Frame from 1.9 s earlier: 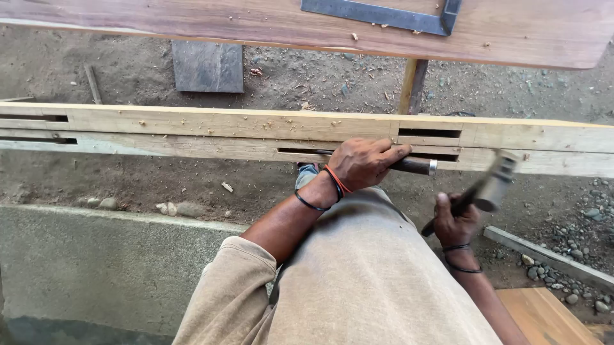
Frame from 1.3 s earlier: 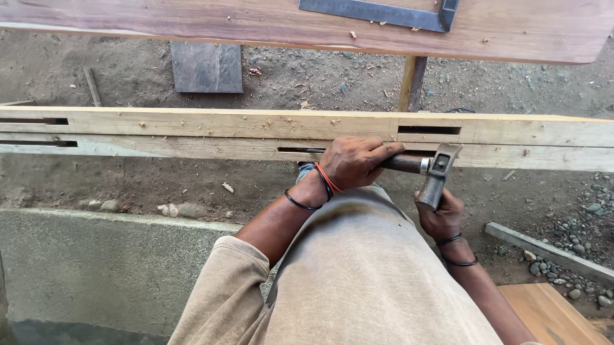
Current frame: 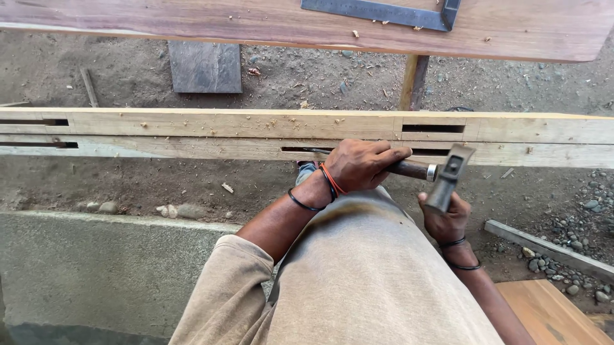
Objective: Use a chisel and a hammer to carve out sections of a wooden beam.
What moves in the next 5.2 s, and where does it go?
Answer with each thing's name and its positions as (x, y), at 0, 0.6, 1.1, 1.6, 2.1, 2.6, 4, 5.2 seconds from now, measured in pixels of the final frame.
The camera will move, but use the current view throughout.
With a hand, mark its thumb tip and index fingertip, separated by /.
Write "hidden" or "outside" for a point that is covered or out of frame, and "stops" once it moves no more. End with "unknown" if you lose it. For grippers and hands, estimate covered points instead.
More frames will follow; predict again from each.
wooden-handled chisel: (380, 163) (377, 161) (369, 162) (364, 158) (355, 154) (386, 171) (406, 176) (410, 151)
claw hammer with black handle: (442, 194) (437, 193) (456, 197) (427, 188) (446, 181) (473, 181) (479, 186) (500, 204)
left hand: (390, 172)/(409, 151) (384, 168)/(404, 148) (383, 171)/(400, 151) (378, 168)/(398, 146) (371, 151)/(387, 138) (421, 191)/(422, 153) (436, 190)/(444, 163) (440, 165)/(445, 130)
right hand: (421, 197)/(430, 198) (418, 194)/(425, 191) (429, 194)/(438, 195) (412, 194)/(418, 191) (423, 188)/(427, 191) (446, 187)/(450, 190) (468, 197)/(465, 191) (496, 216)/(483, 207)

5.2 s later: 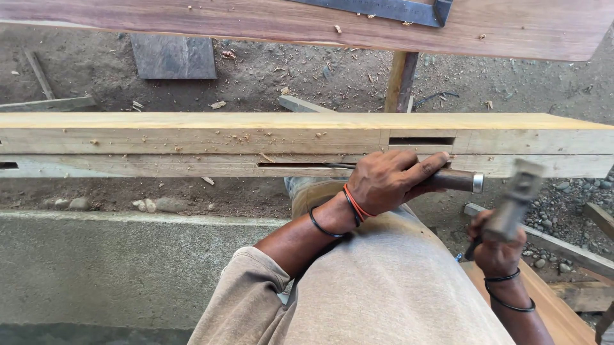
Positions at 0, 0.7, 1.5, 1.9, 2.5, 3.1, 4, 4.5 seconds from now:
wooden-handled chisel: (408, 174) (400, 171) (374, 166) (369, 169) (395, 169) (375, 166) (377, 167) (349, 171)
claw hammer with black handle: (499, 220) (487, 219) (464, 203) (447, 195) (473, 198) (443, 194) (454, 201) (487, 202)
left hand: (440, 191)/(449, 156) (432, 190)/(436, 155) (407, 183)/(413, 150) (402, 183)/(410, 150) (426, 186)/(433, 153) (407, 177)/(412, 145) (409, 180)/(415, 146) (383, 183)/(387, 152)
right hand: (494, 237)/(480, 220) (489, 229)/(470, 213) (472, 219)/(454, 210) (450, 218)/(437, 215) (477, 214)/(456, 209) (447, 218)/(431, 216) (454, 215)/(433, 215) (492, 220)/(463, 215)

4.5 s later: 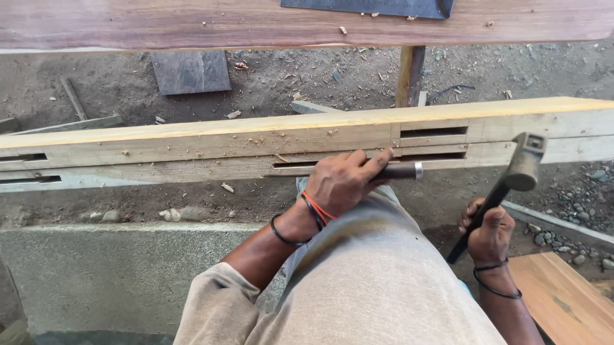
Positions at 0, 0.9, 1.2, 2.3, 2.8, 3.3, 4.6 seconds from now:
wooden-handled chisel: (353, 171) (447, 173) (392, 164) (356, 183) (165, 210) (323, 170) (227, 277)
claw hammer with black handle: (495, 197) (539, 203) (474, 197) (500, 119) (504, 122) (527, 112) (358, 170)
left hand: (387, 181)/(389, 151) (476, 191)/(483, 158) (425, 178)/(425, 150) (364, 169)/(400, 144) (168, 198)/(138, 177) (343, 157)/(353, 122) (184, 278)/(186, 244)
right hand: (500, 215)/(472, 212) (538, 227)/(506, 217) (475, 221)/(465, 222) (513, 161)/(529, 148) (521, 160)/(534, 146) (537, 155)/(557, 143) (365, 197)/(348, 176)

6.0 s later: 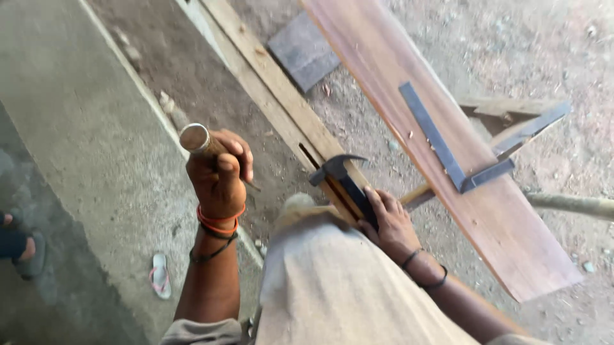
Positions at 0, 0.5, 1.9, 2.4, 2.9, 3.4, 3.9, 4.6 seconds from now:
wooden-handled chisel: (224, 161) (244, 129) (254, 119) (268, 116) (272, 120) (286, 122) (287, 132) (279, 132)
claw hammer with black handle: (355, 194) (355, 200) (360, 197) (371, 201) (393, 164) (373, 120) (346, 73) (331, 60)
left hand: (227, 156)/(232, 143) (243, 104)/(244, 111) (257, 96)/(256, 108) (284, 100)/(280, 111) (286, 104)/(280, 113) (301, 104)/(293, 119) (304, 117)/(300, 125) (295, 119)/(287, 126)
right hand: (361, 224)/(369, 188) (364, 231)/(370, 196) (367, 228)/(373, 192) (395, 243)/(411, 231) (418, 208)/(427, 200) (396, 188)/(408, 175) (399, 158)/(423, 139) (396, 148)/(412, 134)

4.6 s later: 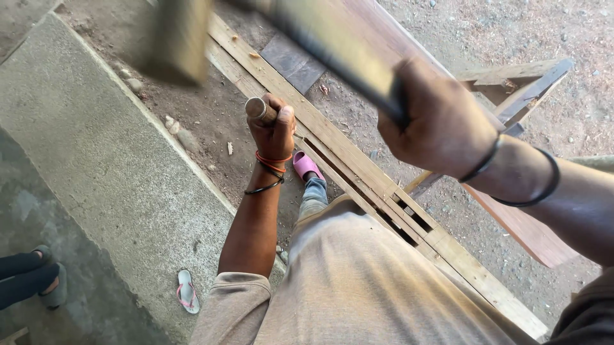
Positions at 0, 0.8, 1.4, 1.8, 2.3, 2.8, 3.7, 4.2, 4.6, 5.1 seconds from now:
wooden-handled chisel: (275, 122) (274, 123) (272, 123) (275, 122) (276, 123) (274, 122) (273, 128) (271, 124) (307, 160) (259, 114)
claw hammer with black handle: (312, 38) (312, 106) (309, 109) (307, 1) (290, 75) (319, 103) (318, 114) (317, 114) (377, 119) (388, 197)
left hand: (289, 107)/(283, 115) (283, 109)/(280, 123) (280, 110)/(278, 115) (287, 104)/(279, 112) (287, 106)/(283, 109) (281, 107)/(280, 122) (279, 109)/(269, 108) (280, 105)/(276, 120) (327, 141)/(314, 150) (219, 100)/(251, 98)
right hand: (383, 113)/(396, 97) (391, 120)/(392, 111) (390, 124)/(388, 118) (366, 79)/(394, 57) (381, 110)/(384, 95) (390, 120)/(392, 111) (382, 125)/(385, 116) (376, 132)/(383, 127) (392, 174)/(415, 168) (407, 233)/(421, 225)

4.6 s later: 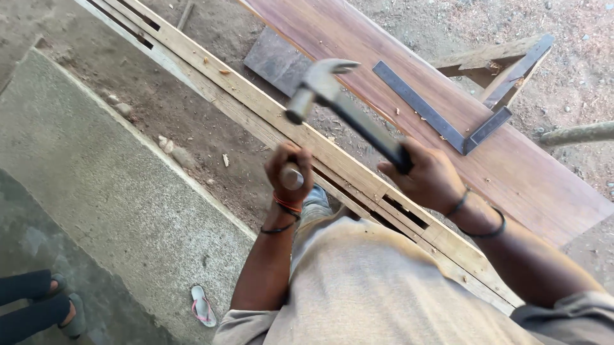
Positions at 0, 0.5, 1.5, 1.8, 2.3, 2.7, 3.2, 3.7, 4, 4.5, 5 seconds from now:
wooden-handled chisel: (293, 170) (243, 129) (233, 126) (231, 126) (231, 127) (238, 133) (254, 143) (255, 145) (255, 147) (256, 149) (246, 155)
claw hammer with black handle: (355, 119) (383, 192) (379, 194) (378, 194) (377, 193) (380, 187) (264, 117) (274, 138) (296, 155) (283, 134) (311, 108)
left hand: (309, 148)/(298, 159) (201, 122)/(232, 116) (192, 123)/(223, 114) (190, 124)/(223, 114) (189, 126)/(222, 115) (230, 117)/(234, 118) (259, 127)/(259, 127) (261, 130)/(267, 143) (265, 139)/(270, 139) (263, 134)/(266, 146) (256, 139)/(254, 149)
right hand: (378, 171)/(400, 162) (406, 226)/(420, 216) (400, 225)/(419, 219) (400, 224)/(419, 219) (399, 224)/(416, 217) (404, 218)/(416, 213) (346, 174)/(365, 135) (346, 186)/(367, 162) (341, 185)/(369, 167) (353, 187)/(370, 158) (375, 171)/(389, 138)

